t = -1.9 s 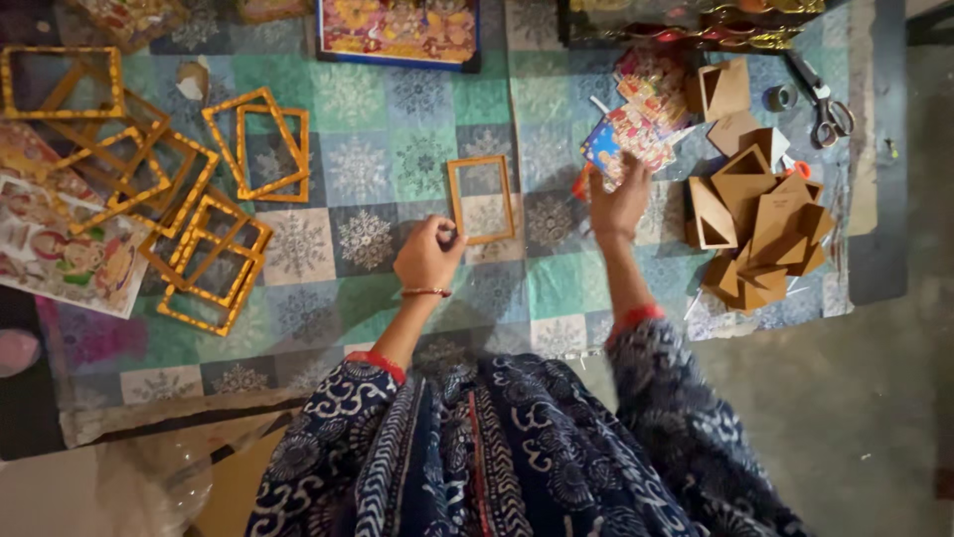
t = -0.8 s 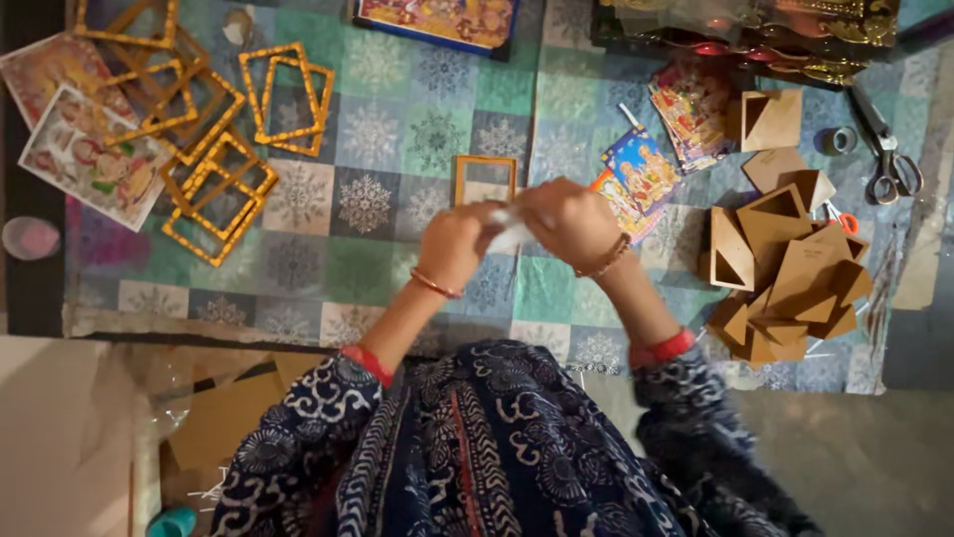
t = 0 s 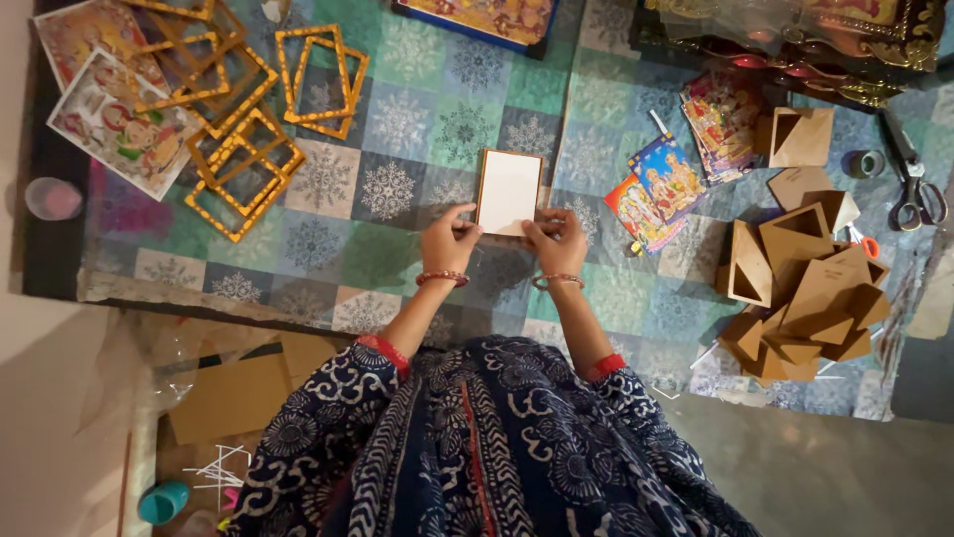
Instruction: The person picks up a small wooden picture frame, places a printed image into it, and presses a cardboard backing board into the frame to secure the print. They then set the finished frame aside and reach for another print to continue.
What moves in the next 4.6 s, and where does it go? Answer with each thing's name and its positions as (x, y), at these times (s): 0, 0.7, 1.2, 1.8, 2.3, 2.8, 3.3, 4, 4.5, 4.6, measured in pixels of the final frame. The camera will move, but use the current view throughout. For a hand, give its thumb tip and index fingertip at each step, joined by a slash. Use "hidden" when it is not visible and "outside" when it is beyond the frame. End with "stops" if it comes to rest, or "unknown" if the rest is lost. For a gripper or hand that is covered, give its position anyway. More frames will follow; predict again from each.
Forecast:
small orange wooden picture frame: (511, 194) (509, 199) (506, 194) (512, 194) (520, 192) (526, 200) (538, 195) (528, 194) stops
brown cardboard backing board with stand: (829, 292) (829, 292) (837, 281) (838, 283) (530, 210) (519, 193) (526, 187) (522, 184) stops
left hand: (480, 228)/(475, 207) (483, 232)/(474, 207) (478, 229)/(470, 204) (483, 229)/(477, 208) (492, 228)/(487, 212) (494, 230)/(496, 213) (519, 220)/(509, 205) (515, 225)/(505, 203) (510, 224)/(497, 202) (509, 224)/(498, 201)
right hand: (527, 222)/(544, 215) (665, 231)/(691, 222) (785, 279)/(825, 282) (823, 316)/(820, 297) (549, 252)/(540, 238) (539, 238)/(529, 221) (538, 232)/(529, 218) (541, 227)/(542, 219) (530, 225)/(532, 218) (532, 225)/(532, 219)

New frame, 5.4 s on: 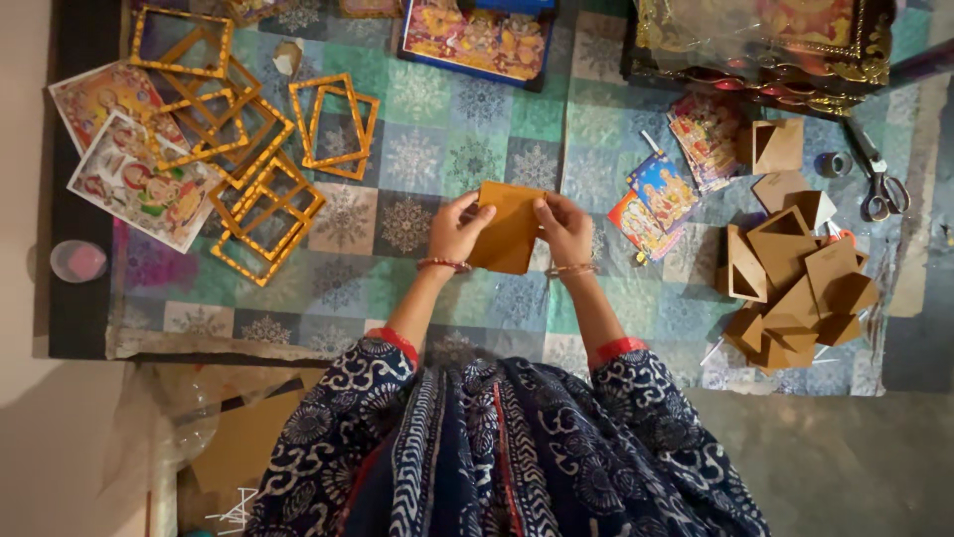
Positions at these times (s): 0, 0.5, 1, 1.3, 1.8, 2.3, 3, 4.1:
small orange wooden picture frame: (507, 227) (489, 181) (304, 40) outside (295, 17) stops
small colorful deity print: hidden hidden (307, 43) (291, 1) (290, 10) stops
brown cardboard backing board with stand: (507, 228) (487, 178) hidden hidden hidden hidden hidden hidden
small orange wooden picture frame: (328, 121) (328, 121) (328, 121) (328, 121) (328, 121) (328, 121) (335, 138) (488, 245)
left hand: (494, 206)/(490, 196) (492, 188)/(487, 186) (280, 29)/(289, 3) outside (273, 33)/outside (252, 3)/outside (386, 190)/(370, 160) (445, 265)/(445, 252)
right hand: (541, 203)/(537, 195) (498, 217)/(500, 206) (493, 230)/(488, 222) (520, 256)/(513, 247) (516, 265)/(508, 256) (533, 271)/(527, 262) (531, 270)/(525, 262) (617, 83)/(687, 22)

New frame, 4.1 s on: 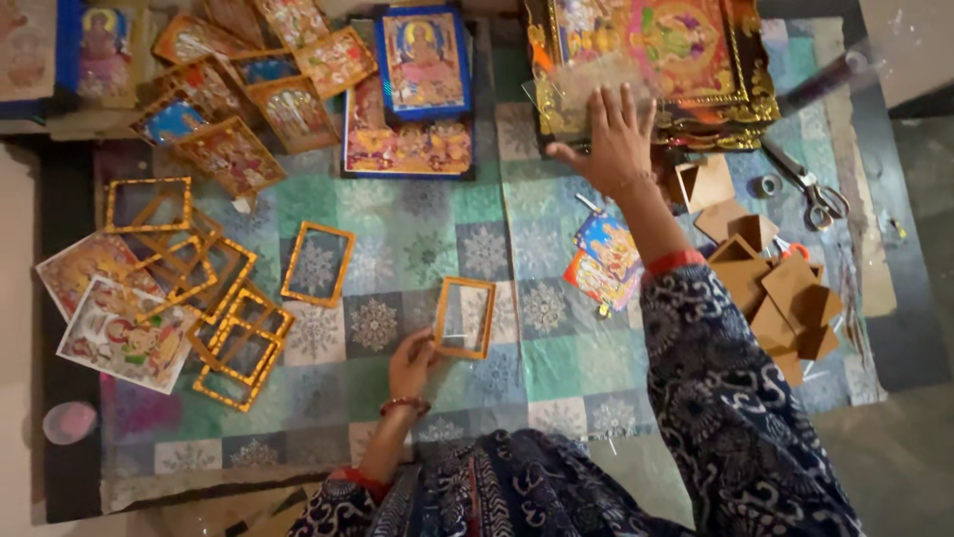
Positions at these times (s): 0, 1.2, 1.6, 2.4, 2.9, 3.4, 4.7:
small orange wooden picture frame: (465, 318) (473, 320) (493, 319) (497, 309) stops
clear plastic pane: (604, 90) (612, 99) (498, 313) (501, 301) stops
left hand: (432, 342)/(431, 328) (448, 344)/(441, 325) (478, 352)/(466, 321) (479, 345)/(471, 321) (482, 355)/(482, 335) (480, 344)/(468, 324) (481, 341)/(473, 320)
right hand: (550, 151)/(599, 88) (635, 131)/(640, 117) (533, 342)/(543, 328) (526, 330)/(544, 320) stops

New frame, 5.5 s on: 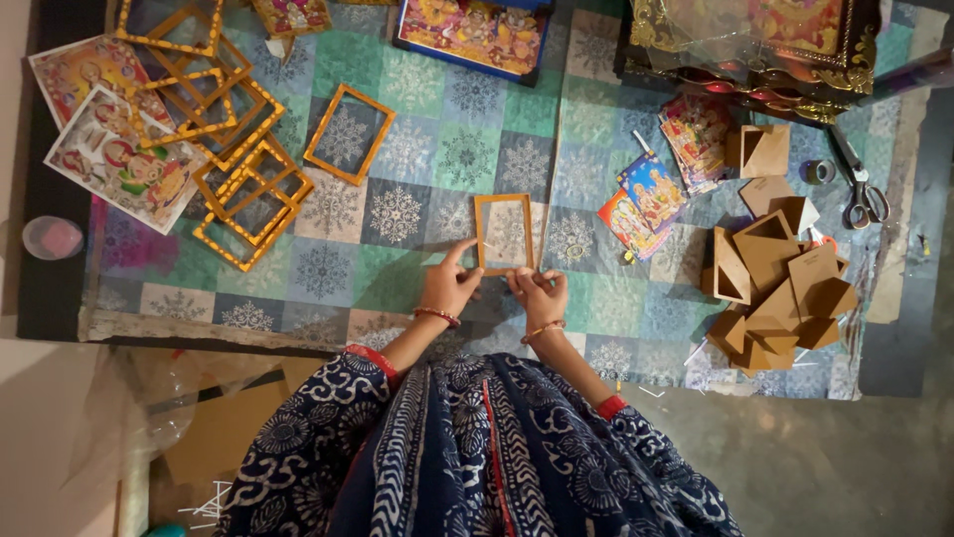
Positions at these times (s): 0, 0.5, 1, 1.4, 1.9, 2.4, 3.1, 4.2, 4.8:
small orange wooden picture frame: (504, 234) (503, 234) (505, 234) (504, 235) (504, 235) (500, 239) (498, 254) (493, 258) (501, 242)
clear plastic pane: (505, 234) (505, 234) (507, 234) (506, 235) (506, 235) (499, 239) (495, 255) (489, 260) hidden
small blue deity print: (651, 191) (651, 191) (651, 191) (651, 191) (651, 191) (651, 191) (651, 191) (675, 203) (511, 267)
left hand: (482, 270)/(476, 241) (482, 271)/(476, 238) (484, 272)/(478, 238) (483, 273)/(476, 238) (482, 270)/(475, 237) (480, 271)/(471, 241) (470, 278)/(461, 268) (461, 283)/(456, 273) (472, 279)/(469, 259)
right hand: (522, 266)/(546, 269) (525, 265)/(548, 267) (527, 262)/(552, 264) (520, 263)/(546, 261) (518, 264)/(545, 258) (518, 265)/(530, 265) (508, 279)/(514, 273) (669, 197)/(678, 190) (515, 274)/(538, 256)

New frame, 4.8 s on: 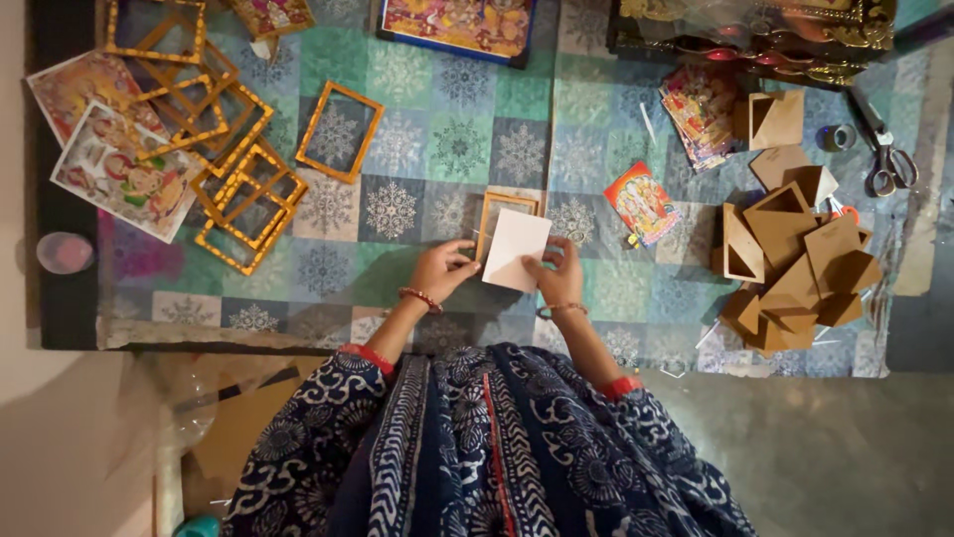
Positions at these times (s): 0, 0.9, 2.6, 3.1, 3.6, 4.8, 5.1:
small blue deity print: (516, 249) (506, 233) (521, 216) (521, 216) (521, 216) hidden hidden
brown cardboard backing board with stand: (741, 243) (741, 243) (733, 247) (538, 239) (511, 237) stops
right hand: (522, 256)/(546, 237) (509, 235)/(554, 216) (707, 262)/(715, 264) (565, 271)/(566, 253) (534, 262)/(535, 247) (519, 273)/(523, 245) (523, 272)/(523, 243)

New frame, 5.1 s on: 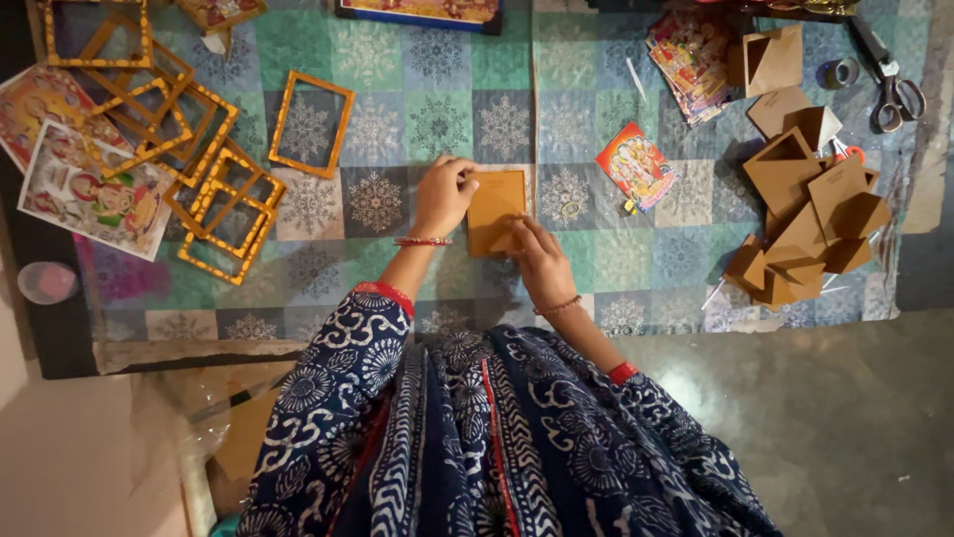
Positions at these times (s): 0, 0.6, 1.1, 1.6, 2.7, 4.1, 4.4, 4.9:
small orange wooden picture frame: (498, 206) (494, 208) (496, 202) (495, 200) (513, 221) (491, 197) (453, 176) outside
small blue deity print: hidden hidden hidden hidden hidden (484, 203) (440, 179) outside
left hand: (479, 181)/(478, 168) (472, 171)/(471, 157) (490, 224)/(484, 204) (497, 235)/(476, 202) (483, 251)/(480, 216) (461, 205)/(452, 182) (428, 173)/(419, 168) (277, 9)/(256, 1)
right hand: (517, 252)/(514, 221) (522, 234)/(523, 216) (521, 230)/(520, 220) (507, 228)/(507, 218) (537, 190)/(536, 187) (526, 209)/(529, 193) (502, 194)/(507, 170) (523, 214)/(526, 198)

